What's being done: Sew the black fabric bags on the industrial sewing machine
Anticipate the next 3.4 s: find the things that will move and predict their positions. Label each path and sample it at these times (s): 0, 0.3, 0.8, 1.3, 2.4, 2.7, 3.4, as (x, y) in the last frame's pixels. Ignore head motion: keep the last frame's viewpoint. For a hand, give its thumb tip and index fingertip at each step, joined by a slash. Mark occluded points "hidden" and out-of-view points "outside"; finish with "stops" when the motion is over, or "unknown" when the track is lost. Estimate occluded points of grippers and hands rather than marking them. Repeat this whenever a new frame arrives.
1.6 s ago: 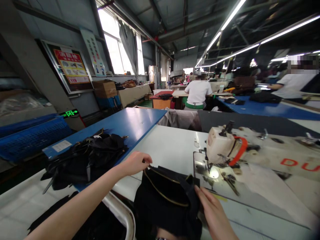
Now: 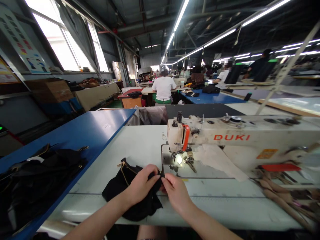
black zippered fabric bag: (133, 192) (136, 189) (140, 182) (143, 181) (141, 182) (145, 182) (147, 180)
small translucent paper piece: hidden hidden hidden (222, 161) (171, 173) (174, 175) (176, 173)
left hand: (158, 177)/(158, 178) (161, 175)/(161, 175) (165, 169)/(163, 172) (168, 169)/(166, 170) (161, 165)/(160, 167) (165, 163)/(164, 165) (169, 169)/(169, 168)
right hand: (163, 178)/(163, 187) (165, 177)/(165, 185) (226, 162)/(224, 159) (227, 164)/(227, 169) (176, 172)/(174, 174) (183, 182)/(176, 176) (182, 180)/(177, 178)

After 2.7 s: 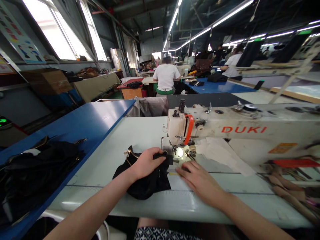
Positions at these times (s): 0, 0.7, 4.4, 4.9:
black zippered fabric bag: (143, 176) (146, 173) (130, 173) (94, 211)
left hand: (165, 157)/(164, 158) (169, 163)/(169, 161) (146, 152)/(147, 154) (90, 153)/(95, 163)
right hand: (184, 176)/(177, 171) (183, 174)/(178, 172) (182, 162)/(178, 162) (131, 203)/(130, 199)

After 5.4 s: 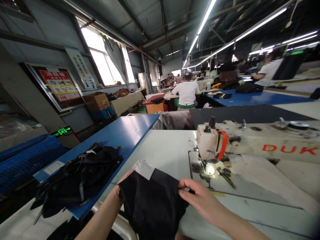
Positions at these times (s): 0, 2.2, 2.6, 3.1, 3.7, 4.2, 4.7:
black zippered fabric bag: (153, 203) (164, 171) (175, 166) (175, 166) (174, 166) (174, 165) (172, 163)
small translucent paper piece: hidden hidden hidden hidden (271, 177) (265, 179) (221, 184)
left hand: (142, 164)/(147, 167) (193, 184)/(192, 185) (203, 187)/(205, 180) (202, 182)/(201, 181) (200, 180)/(202, 182) (200, 180)/(202, 181) (195, 174)/(200, 171)
right hand: (181, 192)/(181, 196) (194, 179)/(195, 180) (203, 177)/(203, 176) (204, 179)/(207, 182) (286, 183)/(278, 179) (283, 181)/(278, 184) (231, 188)/(229, 190)

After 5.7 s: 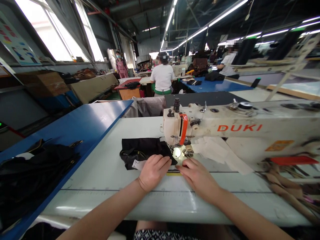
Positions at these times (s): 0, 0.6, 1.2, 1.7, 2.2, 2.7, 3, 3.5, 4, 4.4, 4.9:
left hand: (168, 165)/(172, 161) (171, 169)/(173, 165) (167, 172)/(173, 168) (169, 169)/(171, 168) (171, 165)/(172, 163) (170, 161)/(171, 159) stops
right hand: (182, 172)/(177, 170) (183, 172)/(177, 170) (185, 170)/(177, 169) (181, 171)/(176, 170) (181, 166)/(176, 164) (180, 160)/(176, 159) stops

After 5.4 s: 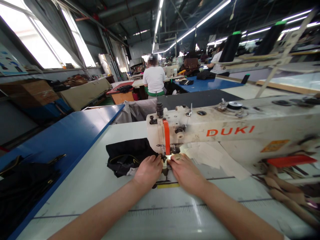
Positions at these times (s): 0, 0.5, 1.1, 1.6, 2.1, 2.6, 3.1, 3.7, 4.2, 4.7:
black zippered fabric bag: (132, 156) (132, 156) (132, 158) (132, 162) (133, 158) (132, 158) (132, 154) (133, 154) (111, 193) (107, 198)
left hand: (160, 167)/(161, 164) (159, 166)/(160, 163) (159, 168)/(160, 165) (159, 171)/(162, 167) (159, 172)/(162, 168) (159, 170)/(162, 166) (159, 165)/(161, 164) (159, 164)/(160, 162) (110, 217)/(122, 202) (105, 218)/(109, 215)
right hand: (172, 166)/(169, 166) (173, 166)/(169, 166) (172, 168)/(167, 165) (173, 170)/(168, 168) (173, 170)/(168, 167) (173, 169)/(168, 167) (173, 168)/(169, 167) (173, 168)/(168, 166) (155, 184)/(145, 178) (130, 200)/(124, 195)

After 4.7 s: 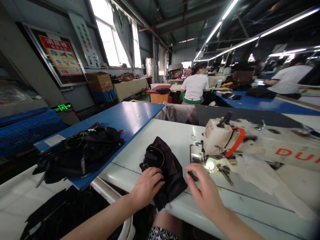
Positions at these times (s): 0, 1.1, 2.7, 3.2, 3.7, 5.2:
black zippered fabric bag: (164, 170) (158, 176) hidden hidden (203, 225) (173, 178)
left hand: (164, 182)/(165, 182) (150, 191)/(154, 189) unknown
right hand: (190, 177)/(185, 172) (180, 184)/(176, 189) unknown

